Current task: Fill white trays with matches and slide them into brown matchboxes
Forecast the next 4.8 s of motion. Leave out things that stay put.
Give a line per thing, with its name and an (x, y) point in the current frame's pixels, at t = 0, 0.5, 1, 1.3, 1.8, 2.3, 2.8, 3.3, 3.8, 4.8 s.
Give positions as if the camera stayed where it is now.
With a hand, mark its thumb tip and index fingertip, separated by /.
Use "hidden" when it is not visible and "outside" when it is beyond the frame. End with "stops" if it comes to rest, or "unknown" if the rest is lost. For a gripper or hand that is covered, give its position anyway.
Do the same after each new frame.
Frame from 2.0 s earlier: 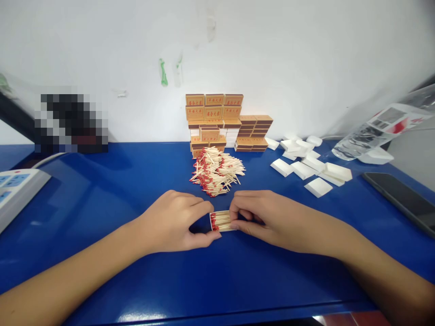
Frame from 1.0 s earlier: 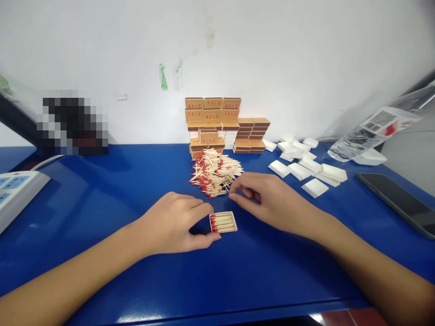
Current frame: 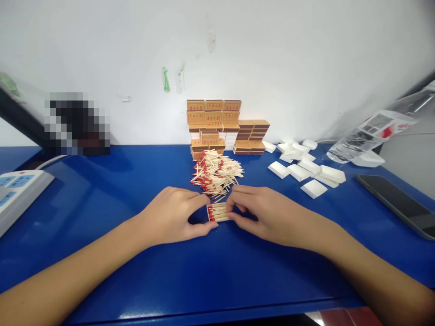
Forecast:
white matchbox tray: (219, 212) (222, 215) (221, 214) (221, 214) (225, 222) (224, 218) (225, 216) (224, 208) (220, 205) (237, 184)
brown matchbox sleeve: (257, 146) (257, 146) (257, 146) (257, 146) (257, 146) (257, 146) (257, 146) (257, 146) (262, 136) (207, 168)
red-tipped match: hidden hidden hidden (220, 198) (220, 203) (221, 211) hidden hidden hidden hidden
left hand: (215, 221)/(209, 210) (217, 224)/(210, 212) (217, 224)/(209, 212) (217, 225)/(209, 213) (219, 232)/(211, 218) (217, 228)/(209, 217) (219, 226)/(212, 213) (220, 218)/(213, 201) (208, 190)/(202, 172) (202, 180)/(201, 163)
right hand: (236, 214)/(235, 218) (228, 214)/(232, 219) (230, 218)/(233, 224) (232, 216)/(229, 221) (227, 199)/(227, 202) (228, 210)/(231, 215) (240, 188)/(243, 191) (265, 150)/(270, 153) (263, 137)/(276, 147) (247, 192)/(245, 180)

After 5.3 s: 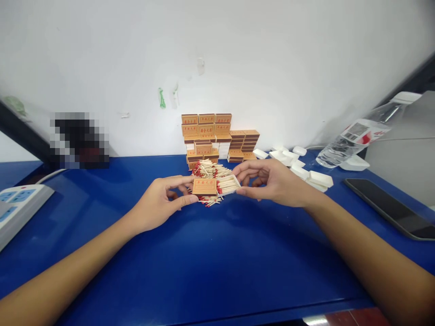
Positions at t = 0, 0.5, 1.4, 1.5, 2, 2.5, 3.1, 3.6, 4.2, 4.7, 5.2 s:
brown matchbox sleeve: (205, 187) (207, 185) (206, 179) (204, 179) (173, 159) (180, 153) stops
white matchbox tray: hidden hidden hidden hidden hidden hidden hidden (260, 152) (242, 215) (228, 226) (211, 236)
left hand: (200, 198)/(201, 179) (199, 191)/(201, 178) (199, 191)/(198, 173) (196, 188)/(196, 171) (166, 162)/(165, 157) (182, 155)/(174, 159) (175, 176)/(170, 179) (183, 181)/(172, 182) (211, 220)/(206, 212) (220, 239)/(200, 227) (224, 257)/(197, 229)
right hand: (237, 195)/(233, 181) (232, 189)/(229, 178) (217, 200)/(206, 182) (217, 202)/(207, 177) (234, 182)/(226, 173) (236, 179)/(230, 178) (264, 162)/(262, 165) (254, 159)/(264, 163) (243, 225)/(243, 210) (231, 224)/(250, 252) (232, 231)/(242, 247)

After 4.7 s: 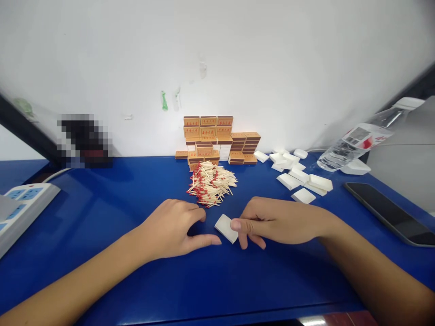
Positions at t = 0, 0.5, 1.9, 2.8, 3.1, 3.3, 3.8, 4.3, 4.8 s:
white matchbox tray: (227, 228) (211, 237) (207, 215) (210, 212) (210, 213) (210, 212) (210, 213) stops
small bunch of red-tipped matches: hidden hidden (211, 184) (210, 208) (209, 211) (209, 212) (209, 215) stops
left hand: (219, 240)/(200, 227) (223, 258)/(197, 230) (201, 224)/(199, 214) (208, 222)/(200, 210) stops
right hand: (230, 227)/(247, 254) (230, 233)/(240, 248) (217, 190)/(223, 195) (220, 212)/(219, 218) (216, 211)/(217, 216) (216, 212)/(217, 215) (219, 216)/(224, 221) stops

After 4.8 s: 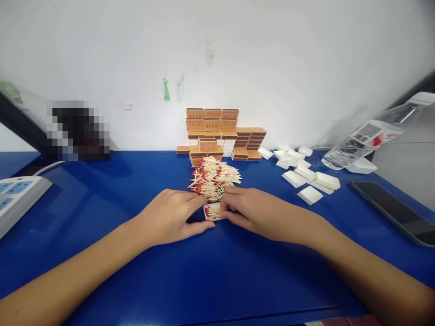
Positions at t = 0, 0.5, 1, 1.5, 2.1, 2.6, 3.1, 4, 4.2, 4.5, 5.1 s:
white matchbox tray: (214, 212) (213, 211) (215, 213) (216, 213) (217, 212) (221, 220) (221, 222) (222, 227) (221, 225) (221, 222) (216, 212)
small bunch of red-tipped matches: (213, 214) (212, 213) (215, 216) (216, 217) (217, 216) (221, 228) stops
small bunch of red-tipped matches: hidden hidden hidden hidden hidden hidden hidden (213, 188) (214, 187) (217, 187) (225, 185)
left hand: (213, 222)/(205, 208) (212, 220)/(206, 207) (212, 222)/(205, 211) (210, 222)/(207, 209) (211, 222)/(205, 210) (212, 231)/(208, 217) (213, 233)/(207, 220) (215, 238)/(207, 224) (214, 237)/(207, 224) (214, 234)/(207, 220) (210, 221)/(204, 210)
right hand: (224, 213)/(230, 218) (219, 209)/(221, 216) (218, 210)/(220, 214) (224, 213)/(223, 218) (225, 211)/(224, 218) (225, 198)/(232, 198) (231, 196)/(231, 200) (214, 198)/(219, 196) (216, 196)/(223, 197) (221, 193)/(224, 195) (231, 189)/(241, 194)

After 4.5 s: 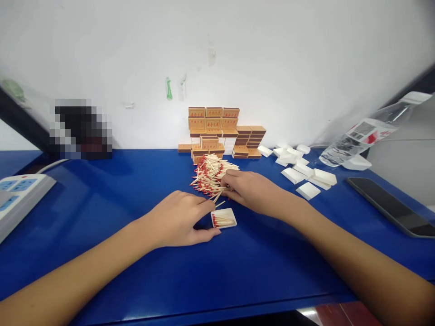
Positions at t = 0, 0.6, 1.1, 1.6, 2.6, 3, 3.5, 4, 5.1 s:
white matchbox tray: (224, 218) (219, 208) (218, 206) (219, 206) (218, 208) stops
small bunch of red-tipped matches: (219, 185) (227, 182) (219, 200) (219, 203) (218, 204) (219, 205) stops
left hand: (217, 229)/(210, 217) (213, 217)/(206, 207) (212, 217)/(207, 203) (214, 217)/(210, 203) (213, 218)/(208, 207) (213, 217)/(210, 205) (214, 217)/(205, 210) stops
right hand: (222, 191)/(226, 192) (233, 186)/(242, 190) (228, 206)/(228, 206) (234, 204)/(237, 208) (224, 208)/(232, 214) (227, 203)/(229, 207) (223, 206)/(222, 211) (223, 206)/(223, 208) (225, 201)/(226, 205)

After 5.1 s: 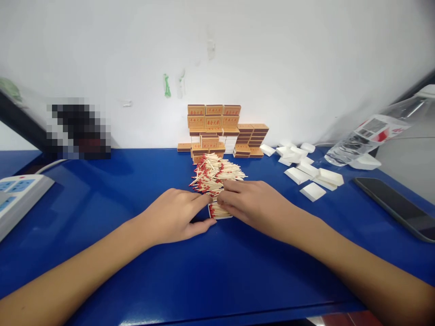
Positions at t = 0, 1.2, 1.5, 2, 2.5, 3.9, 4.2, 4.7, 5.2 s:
red-tipped match: hidden hidden hidden hidden hidden hidden (230, 194) (235, 195) (216, 209)
right hand: (225, 202)/(226, 205) (228, 204)/(222, 210) (224, 205)/(226, 209) (230, 202)/(229, 206) (237, 190)/(236, 194) (230, 190)/(234, 195) (239, 193)/(231, 194) (241, 193)/(245, 195) (221, 211)/(227, 214)

